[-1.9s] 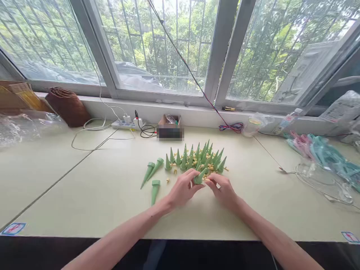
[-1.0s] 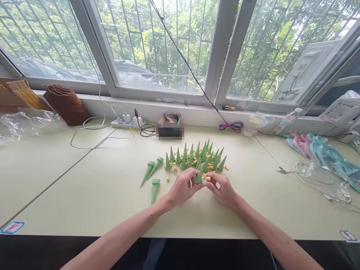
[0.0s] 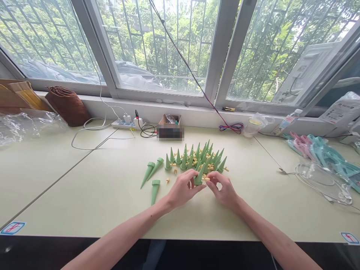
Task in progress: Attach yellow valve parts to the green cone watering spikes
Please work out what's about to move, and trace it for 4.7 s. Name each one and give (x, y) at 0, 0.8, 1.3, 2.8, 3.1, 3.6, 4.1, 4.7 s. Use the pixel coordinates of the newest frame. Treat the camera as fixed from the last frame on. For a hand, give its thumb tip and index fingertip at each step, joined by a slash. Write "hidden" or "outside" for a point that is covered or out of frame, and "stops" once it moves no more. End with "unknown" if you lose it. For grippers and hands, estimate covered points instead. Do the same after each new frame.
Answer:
right hand: (207, 181)/(207, 181) (208, 181)/(207, 182) (207, 181)/(207, 180) (207, 181)/(206, 184) (208, 181)/(208, 181) (209, 180)/(211, 186) (209, 179)/(211, 189) (207, 181)/(205, 183)

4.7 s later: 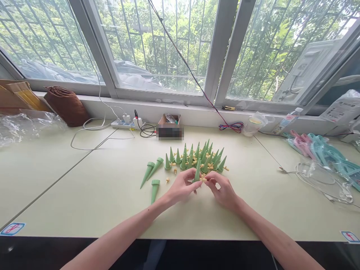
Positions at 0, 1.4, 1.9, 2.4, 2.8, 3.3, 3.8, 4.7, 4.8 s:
green cone watering spike: (197, 173) (197, 175) (197, 176) (198, 176) (197, 174) (198, 186) (193, 181) (196, 175) (196, 175)
left hand: (205, 182)/(204, 181) (205, 183)/(203, 183) (204, 182)/(202, 183) (203, 183)/(202, 183) (201, 180)/(201, 181) (204, 188)/(200, 191) (196, 180)/(191, 188) (189, 167)/(187, 168) (189, 167)/(187, 169)
right hand: (207, 181)/(205, 183) (208, 180)/(207, 186) (207, 181)/(204, 186) (208, 181)/(205, 187) (207, 180)/(205, 184) (214, 170)/(213, 172) (212, 175)/(215, 177) (214, 177)/(216, 181) (214, 177)/(216, 181)

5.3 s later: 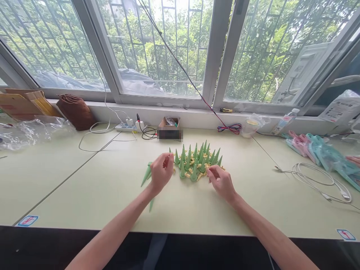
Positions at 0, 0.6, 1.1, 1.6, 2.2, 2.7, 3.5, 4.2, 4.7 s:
green cone watering spike: (157, 163) (159, 161) (156, 158) (191, 175) (195, 183) (196, 185) (200, 183) (200, 190) (201, 186)
small yellow valve: (208, 170) (206, 171) (206, 171) (208, 169) (203, 174) stops
left hand: (172, 155)/(173, 160) (161, 161)/(162, 159) (158, 151)/(157, 149) (190, 168)/(194, 165) (194, 174)/(195, 173) (195, 172)/(195, 174) (198, 174)/(198, 179) (200, 176)/(199, 183) (199, 175)/(199, 182)
right hand: (208, 171)/(208, 174) (206, 172)/(207, 176) (208, 171)/(207, 174) (209, 171)/(211, 176) (205, 176)/(205, 177) (208, 177)/(205, 177) (208, 178)/(204, 178) stops

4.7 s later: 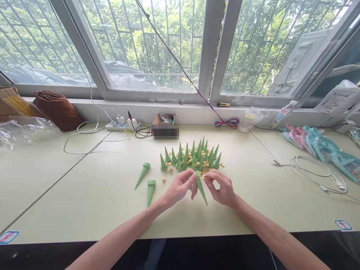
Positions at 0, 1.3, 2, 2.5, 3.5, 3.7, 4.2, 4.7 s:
left hand: (197, 175)/(198, 182) (199, 179)/(195, 185) (198, 177)/(196, 180) (199, 181)/(197, 183) (198, 177)/(196, 177) (200, 181)/(198, 178) (203, 187)/(201, 185) (198, 176)/(196, 181)
right hand: (207, 179)/(204, 180) (203, 180)/(205, 188) (204, 179)/(201, 182) (203, 179)/(206, 188) (202, 182)/(200, 180) (204, 180)/(203, 184) (205, 177)/(213, 187) (202, 181)/(200, 175)

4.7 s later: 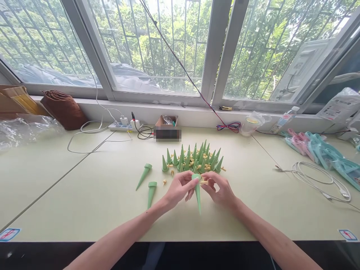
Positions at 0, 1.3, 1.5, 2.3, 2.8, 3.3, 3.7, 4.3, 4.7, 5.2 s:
left hand: (199, 179)/(198, 184) (201, 185)/(200, 185) (201, 181)/(199, 183) (200, 180)/(198, 183) (204, 191)/(203, 186) (204, 187)/(202, 185) (199, 179)/(197, 184) (200, 180)/(197, 186) (200, 184)/(199, 183) (200, 180)/(197, 184)
right hand: (204, 184)/(202, 178) (204, 184)/(206, 192) (204, 182)/(206, 192) (205, 185)/(203, 185) (208, 181)/(213, 192) (206, 180)/(209, 189) (203, 184)/(200, 180) (204, 184)/(203, 187) stops

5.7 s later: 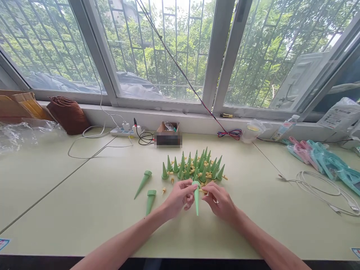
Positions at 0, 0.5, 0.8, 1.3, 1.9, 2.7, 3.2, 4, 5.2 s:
green cone watering spike: (196, 196) (199, 200) (201, 203) (199, 202) (198, 200) (200, 201) (199, 197) (202, 202) (200, 199)
left hand: (198, 185)/(195, 191) (201, 188)/(199, 194) (204, 195)/(201, 196) (202, 189)/(199, 195) (200, 187)/(198, 194) (203, 195)/(200, 195) (201, 187)/(199, 191) (203, 192)/(202, 192) (200, 186)/(199, 192)
right hand: (204, 196)/(202, 194) (207, 193)/(203, 198) (207, 190)/(212, 202) (205, 190)/(205, 194) (206, 193)/(202, 194) (205, 193)/(206, 201) (204, 191)/(204, 195) (209, 191)/(207, 199) (208, 192)/(204, 192)

